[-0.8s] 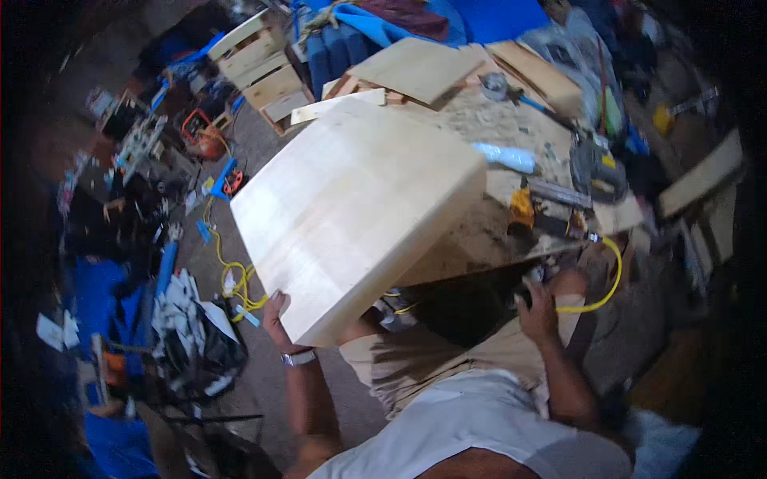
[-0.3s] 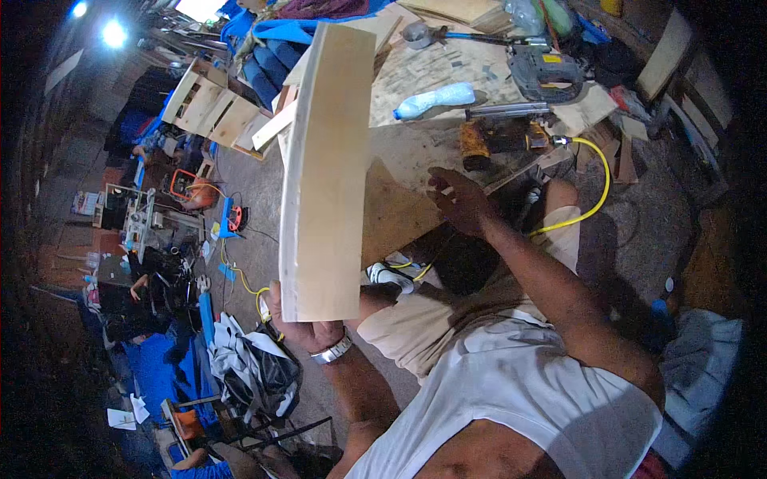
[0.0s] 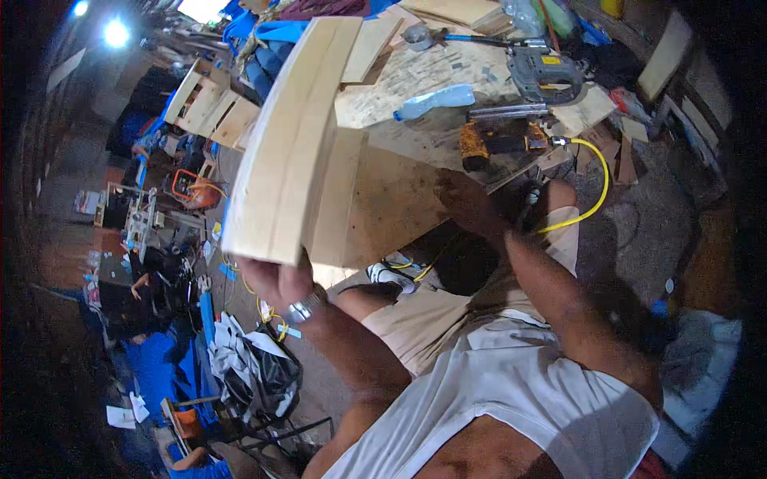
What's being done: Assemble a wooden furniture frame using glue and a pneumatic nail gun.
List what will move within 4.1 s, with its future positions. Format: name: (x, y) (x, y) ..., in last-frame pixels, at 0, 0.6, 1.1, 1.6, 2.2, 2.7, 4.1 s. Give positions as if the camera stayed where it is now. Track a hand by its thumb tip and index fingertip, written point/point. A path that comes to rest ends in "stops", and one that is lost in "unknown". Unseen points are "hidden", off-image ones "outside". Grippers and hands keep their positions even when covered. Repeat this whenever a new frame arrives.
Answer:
curved plywood furniture frame: (294, 150) (257, 191) (260, 188) (298, 131) (297, 112) (297, 112) (302, 155)
flat plywood panel: (374, 46) (374, 46) (374, 46) (374, 46) (374, 46) (374, 46) (352, 33)
left hand: (250, 232)/(252, 212) (214, 226)/(238, 202) (255, 225)/(258, 227) (251, 188)/(269, 195) (267, 199)/(254, 201) (434, 79)/(425, 69) (353, 202)/(351, 193)
right hand: (439, 193)/(440, 177) (444, 194)/(444, 177) (451, 189)/(453, 174) (451, 203)/(451, 182) (476, 195)/(476, 171) (521, 145)/(522, 125) (358, 69)/(368, 76)

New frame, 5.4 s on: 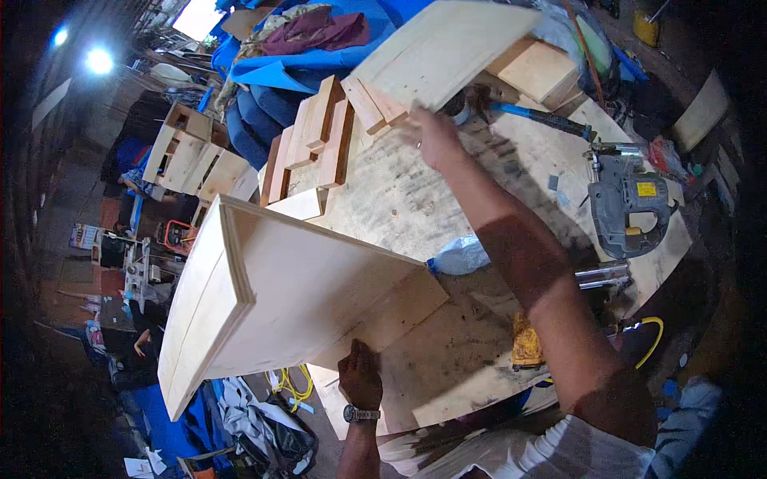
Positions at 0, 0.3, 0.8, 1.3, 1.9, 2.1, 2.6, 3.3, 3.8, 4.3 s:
curved plywood furniture frame: (294, 299) (284, 311) (279, 327) (281, 325) (297, 312) (296, 313) (288, 329) (286, 331) (297, 307) (293, 296)
flat plywood panel: (446, 50) (434, 69) stops
long pinkish wood block: (337, 144) (337, 144) (339, 131) (345, 132) (373, 157) stops
pale wood block: (363, 104) (363, 104) (363, 104) (363, 104) (363, 104) (363, 104) (360, 99) (359, 99) (362, 139) (353, 149)
right hand: (412, 111)/(411, 111) (349, 191)/(345, 183) (337, 193)/(327, 181) (337, 193)/(333, 186) (397, 134)/(398, 125) (369, 141)/(369, 125) (354, 153)/(363, 122) (371, 126)/(379, 115) (400, 168)/(410, 152) (382, 192)/(381, 157)

